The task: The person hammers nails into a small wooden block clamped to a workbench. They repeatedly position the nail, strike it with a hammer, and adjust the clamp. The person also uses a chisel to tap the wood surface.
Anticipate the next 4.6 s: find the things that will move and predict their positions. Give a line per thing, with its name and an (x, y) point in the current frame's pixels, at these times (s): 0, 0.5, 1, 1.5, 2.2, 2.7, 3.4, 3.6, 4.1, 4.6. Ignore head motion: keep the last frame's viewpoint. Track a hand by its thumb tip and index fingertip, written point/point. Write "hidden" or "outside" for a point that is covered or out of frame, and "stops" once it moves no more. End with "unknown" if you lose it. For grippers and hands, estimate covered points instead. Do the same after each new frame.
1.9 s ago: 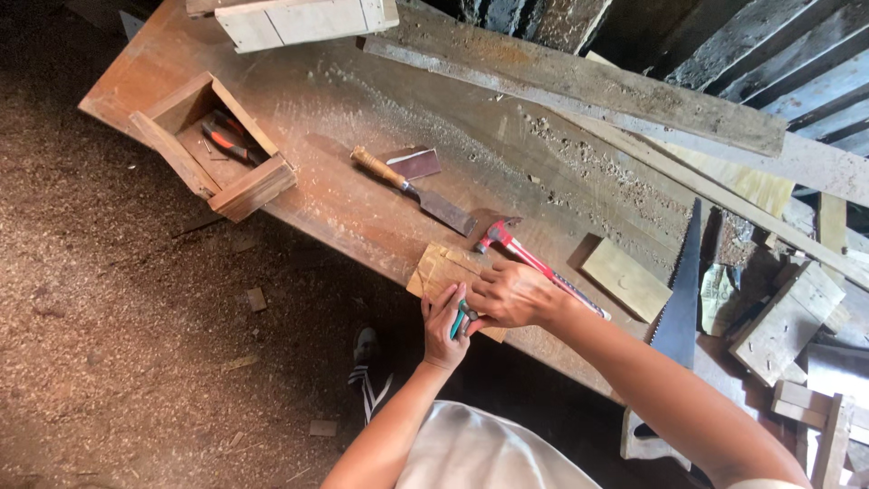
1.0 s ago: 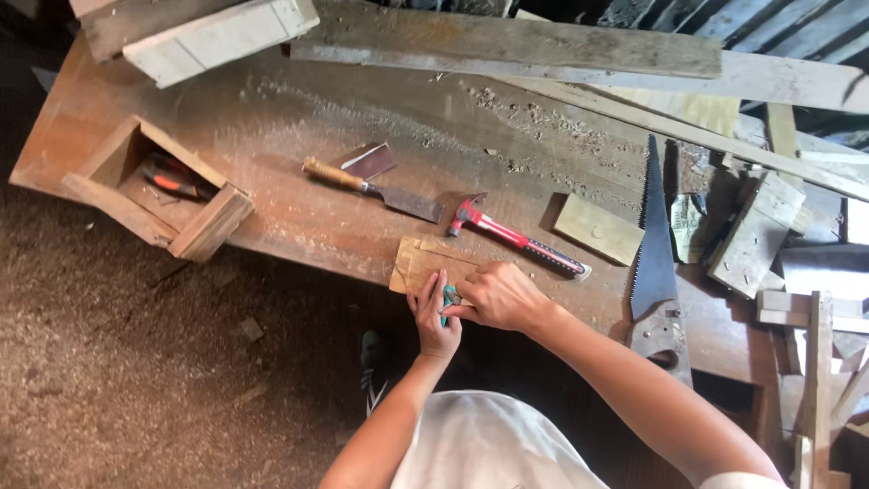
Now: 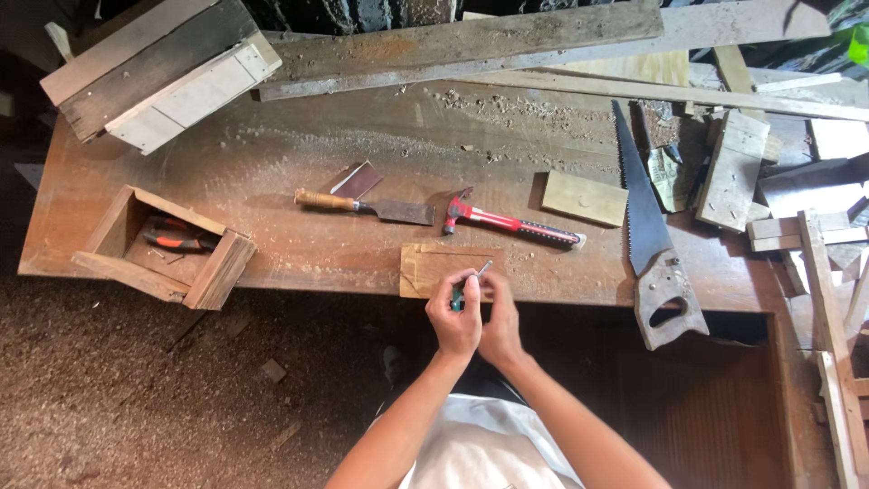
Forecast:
left hand: (471, 278)/(472, 274) (461, 285)/(453, 295) (444, 293)/(438, 313) (448, 295)/(448, 300) (430, 281)/(443, 290) (447, 285)/(454, 291) (440, 296)/(439, 309) (445, 304)/(439, 320) (436, 313)/(430, 307) (467, 306)/(451, 294)
right hand: (468, 298)/(483, 271) (471, 305)/(492, 261) (469, 292)/(463, 281) (473, 289)/(467, 277) (459, 314)/(462, 288) (434, 315)/(475, 281) (448, 309)/(474, 276) (449, 316)/(475, 278) (450, 320)/(482, 290) (444, 334)/(448, 324)

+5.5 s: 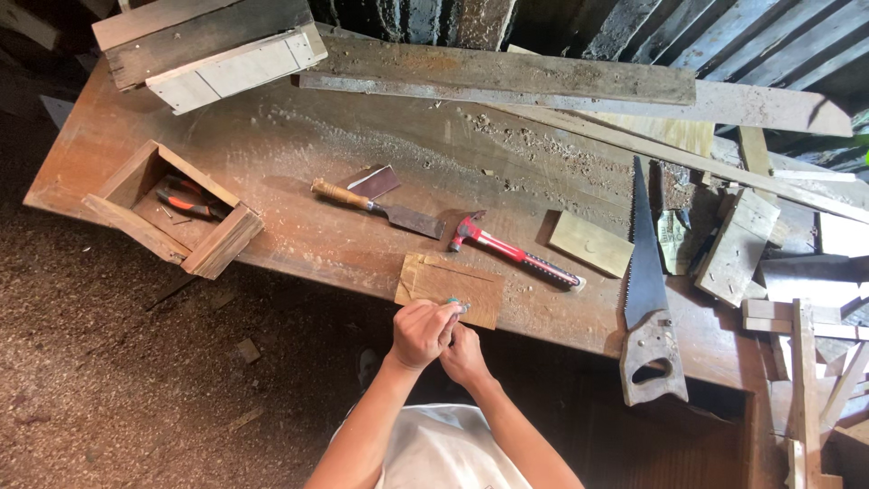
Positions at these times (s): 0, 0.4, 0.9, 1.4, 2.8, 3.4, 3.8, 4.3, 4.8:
left hand: (457, 307)/(454, 304) (459, 313)/(457, 308) (412, 312)/(425, 300) (462, 318)/(443, 291) (461, 312)/(458, 291) (459, 315)/(454, 289) (440, 336)/(430, 292) (424, 298)/(458, 287) (437, 290)/(470, 297)
right hand: (439, 332)/(443, 334) (441, 335)/(444, 333) (456, 330)/(478, 299) (438, 340)/(449, 315) (433, 334)/(459, 316) (434, 334)/(454, 311) (435, 333)/(448, 311) (439, 332)/(465, 288) (440, 320)/(457, 290)

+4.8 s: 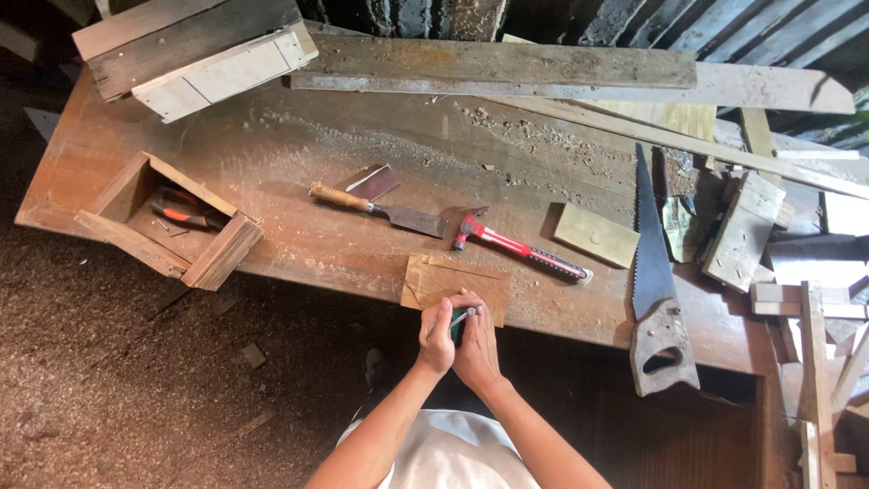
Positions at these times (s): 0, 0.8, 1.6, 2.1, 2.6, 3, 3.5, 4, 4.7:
teal C-clamp with metal screw handle: (459, 321) (441, 340) hidden hidden hidden hidden (475, 314) (470, 318) (465, 319)
left hand: (445, 301)/(478, 305) (381, 338)/(407, 308) (455, 301)/(451, 309) (455, 307)/(453, 315) (453, 303)/(443, 310) (454, 303)/(454, 314) (456, 312)/(454, 312) stops
right hand: (449, 329)/(465, 298) (429, 360)/(432, 348) (417, 357)/(447, 342) (419, 351)/(439, 345) (419, 352)/(440, 344) (416, 340)/(443, 332) (426, 347)/(439, 349) (416, 350)/(450, 337) (398, 355)/(434, 340)

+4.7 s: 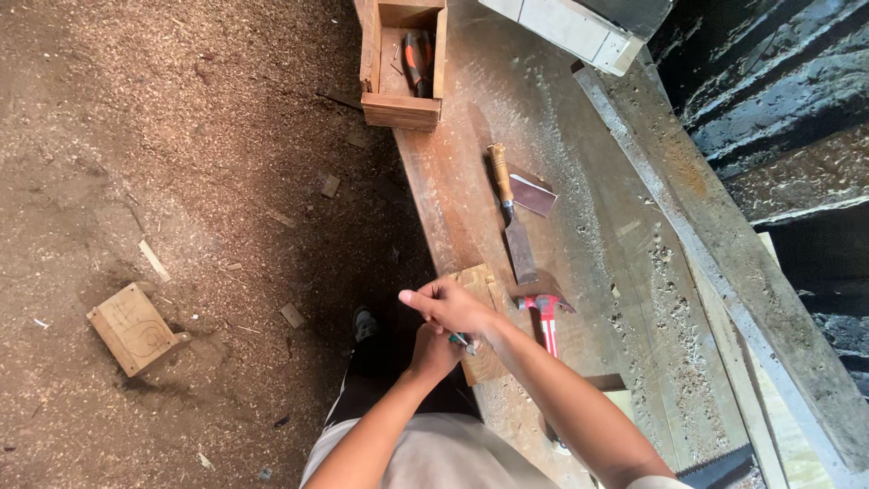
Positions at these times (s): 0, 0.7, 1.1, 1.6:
teal C-clamp with metal screw handle: (463, 341) (449, 324) (442, 316) (443, 304)
right hand: (405, 294)/(433, 320) (413, 318)/(439, 324) (423, 332)/(449, 322) (430, 322)/(452, 315)

